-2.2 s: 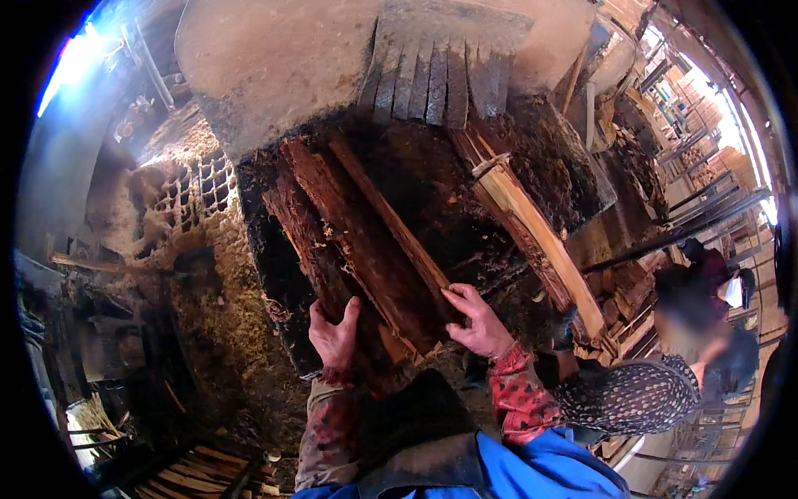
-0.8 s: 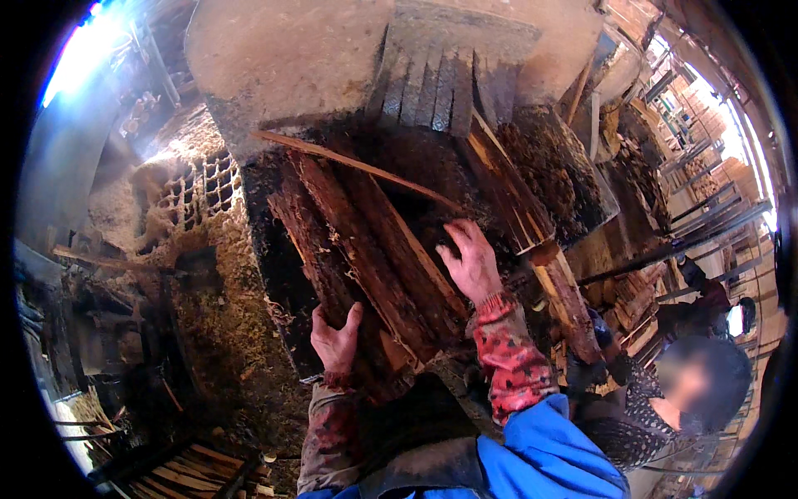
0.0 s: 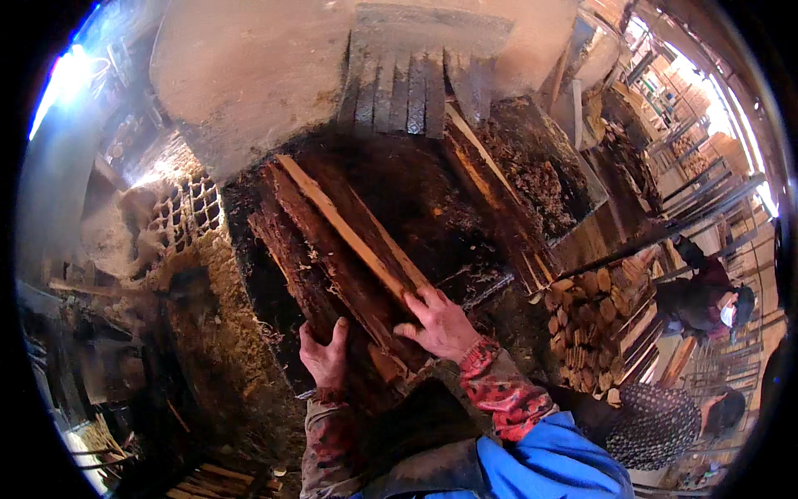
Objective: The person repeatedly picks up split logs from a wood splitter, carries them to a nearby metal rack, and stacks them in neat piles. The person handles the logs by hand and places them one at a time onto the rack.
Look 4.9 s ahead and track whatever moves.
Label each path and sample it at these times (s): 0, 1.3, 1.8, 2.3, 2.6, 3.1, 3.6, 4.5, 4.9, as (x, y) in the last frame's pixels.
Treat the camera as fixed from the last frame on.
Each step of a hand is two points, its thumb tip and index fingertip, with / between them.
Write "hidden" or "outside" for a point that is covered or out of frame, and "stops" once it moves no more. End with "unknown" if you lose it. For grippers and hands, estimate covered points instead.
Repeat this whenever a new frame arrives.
right hand: (413, 313)/(416, 296) (446, 339)/(466, 310) (390, 310)/(403, 281) (446, 280)/(450, 253) (417, 310)/(422, 284) (408, 314)/(415, 287) (398, 329)/(412, 296) (397, 336)/(411, 304) (407, 326)/(417, 300)

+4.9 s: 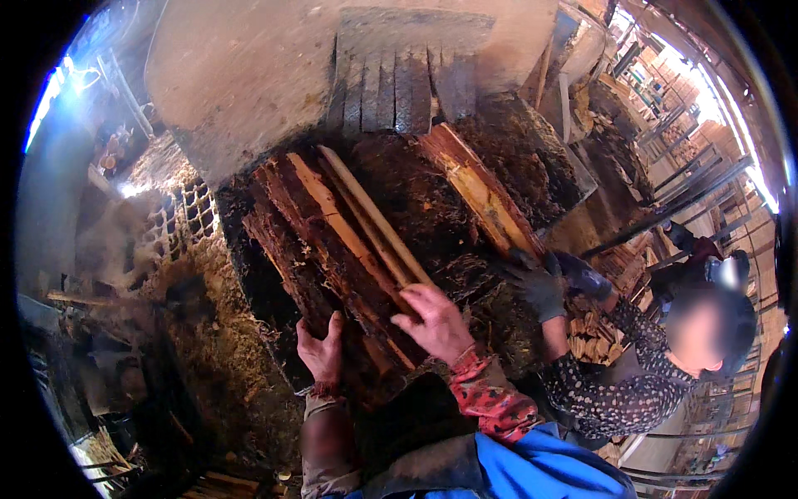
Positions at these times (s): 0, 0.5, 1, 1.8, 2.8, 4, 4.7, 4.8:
right hand: (402, 317)/(411, 291) (436, 296)/(438, 283) (418, 320)/(431, 293) (421, 326)/(430, 300) (430, 323)/(439, 300) (448, 273)/(449, 245) (435, 321)/(435, 298) (417, 340)/(420, 311)

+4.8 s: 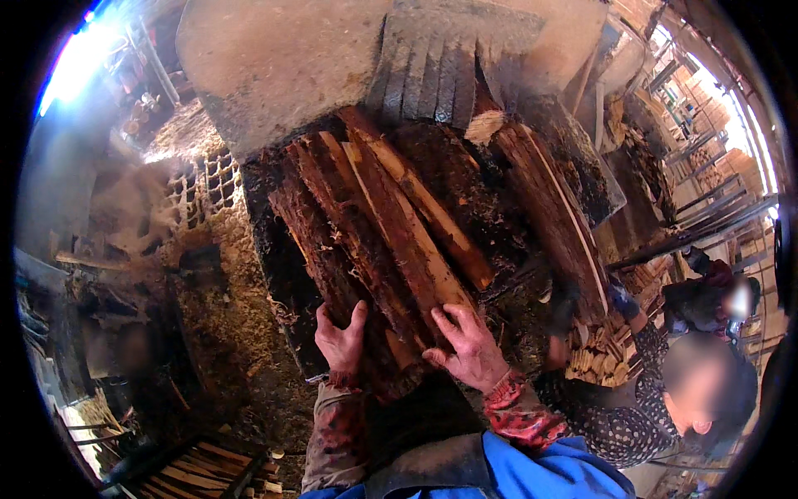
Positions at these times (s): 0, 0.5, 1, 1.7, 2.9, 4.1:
right hand: (438, 338)/(445, 309) (461, 264)/(462, 224) (450, 289)/(462, 251) (514, 181)/(526, 166) (475, 312)/(482, 293) (489, 259)/(497, 226)

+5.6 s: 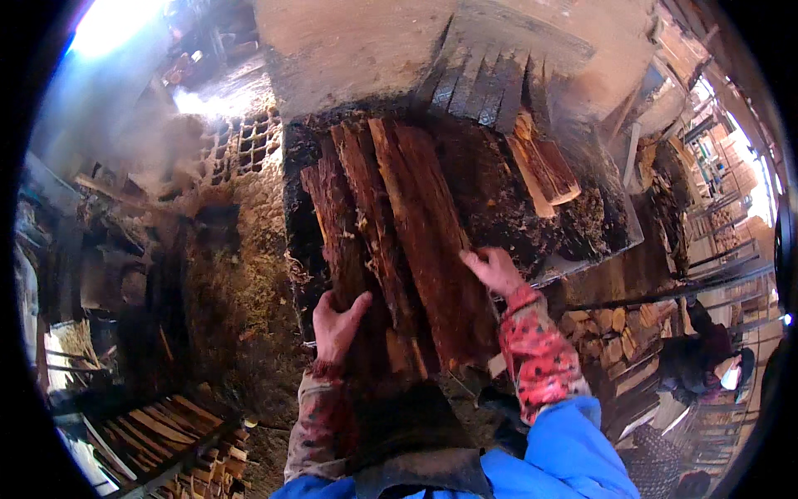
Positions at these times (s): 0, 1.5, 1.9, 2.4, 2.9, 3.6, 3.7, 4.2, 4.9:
large bundle of bark-covered wood slabs: (397, 249) (364, 308) (308, 309) (239, 332) (214, 376) (280, 443) (314, 468) outside outside
left hand: (366, 296)/(350, 291) (332, 365)/(352, 357) (310, 380)/(323, 349) (348, 390)/(314, 366) (353, 363)/(305, 374) (362, 373)/(335, 397) (376, 397)/(351, 417) outside outside
right hand: (463, 257)/(474, 258) (436, 318)/(421, 317) (408, 275)/(389, 280) (322, 217)/(302, 231) (233, 236)/(224, 260) (203, 340)/(213, 370) (213, 379)/(226, 405) outside outside

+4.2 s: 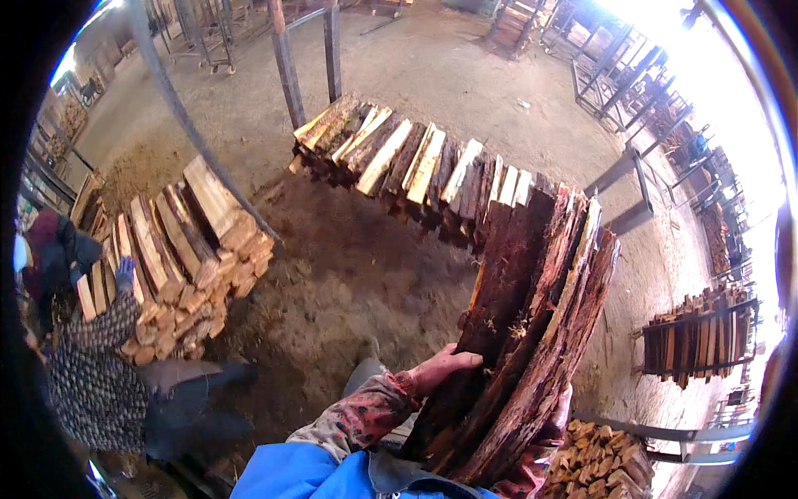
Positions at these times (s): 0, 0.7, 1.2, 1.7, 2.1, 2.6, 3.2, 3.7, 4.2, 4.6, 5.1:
large bundle of bark-covered wood slabs: (524, 331) (460, 160) (401, 140) (356, 115) (361, 126) (365, 124) (365, 124) (365, 124) (365, 124) hidden hidden
left hand: (481, 355)/(486, 350) (432, 157)/(437, 171) (378, 150)/(386, 159) (339, 115)/(344, 124) (349, 120)/(343, 128) (347, 144)/(334, 133) (334, 164)/(325, 152) (356, 181)/(352, 178) (360, 160)/(355, 160) (412, 198)/(408, 199) (437, 245)/(440, 236)
right hand: (566, 389)/(556, 372) (506, 205)/(499, 211) (434, 166)/(429, 177) (381, 138)/(375, 147) (382, 147)/(385, 156) (372, 163)/(389, 166) (389, 221)/(398, 227) (387, 287)/(387, 296) (296, 279)/(291, 281) (316, 306)/(310, 309) (306, 317)/(298, 309)

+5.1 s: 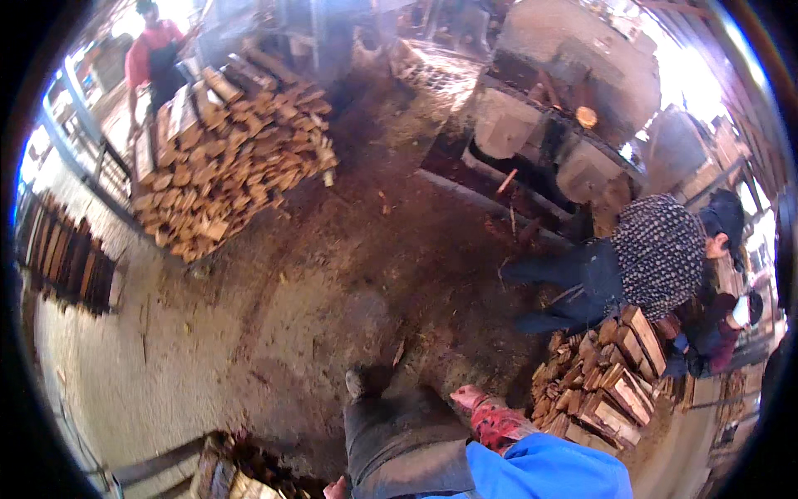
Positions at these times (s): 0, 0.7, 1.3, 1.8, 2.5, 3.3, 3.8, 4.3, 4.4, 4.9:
small bundle of bark-covered wood slabs: (544, 90) (544, 90) (544, 90) (544, 90) (544, 90) (542, 107) (539, 98) (531, 86) stops
left hand: (341, 470)/(340, 477) (308, 339)/(311, 343) (333, 318)/(334, 328) (358, 205)/(357, 212) (467, 136)/(463, 140) (522, 111)/(518, 114) (526, 100)/(521, 104) (521, 86)/(516, 73) (520, 90)/(515, 74) (515, 88)/(508, 85)
right hand: (448, 394)/(454, 398) (462, 364)/(462, 369) (473, 282)/(476, 288) (474, 243)/(477, 249) (528, 105)/(532, 107) (557, 118)/(571, 120) (546, 113)/(558, 120) (525, 99)/(525, 109) (524, 98)/(525, 108) (521, 95)/(528, 103)

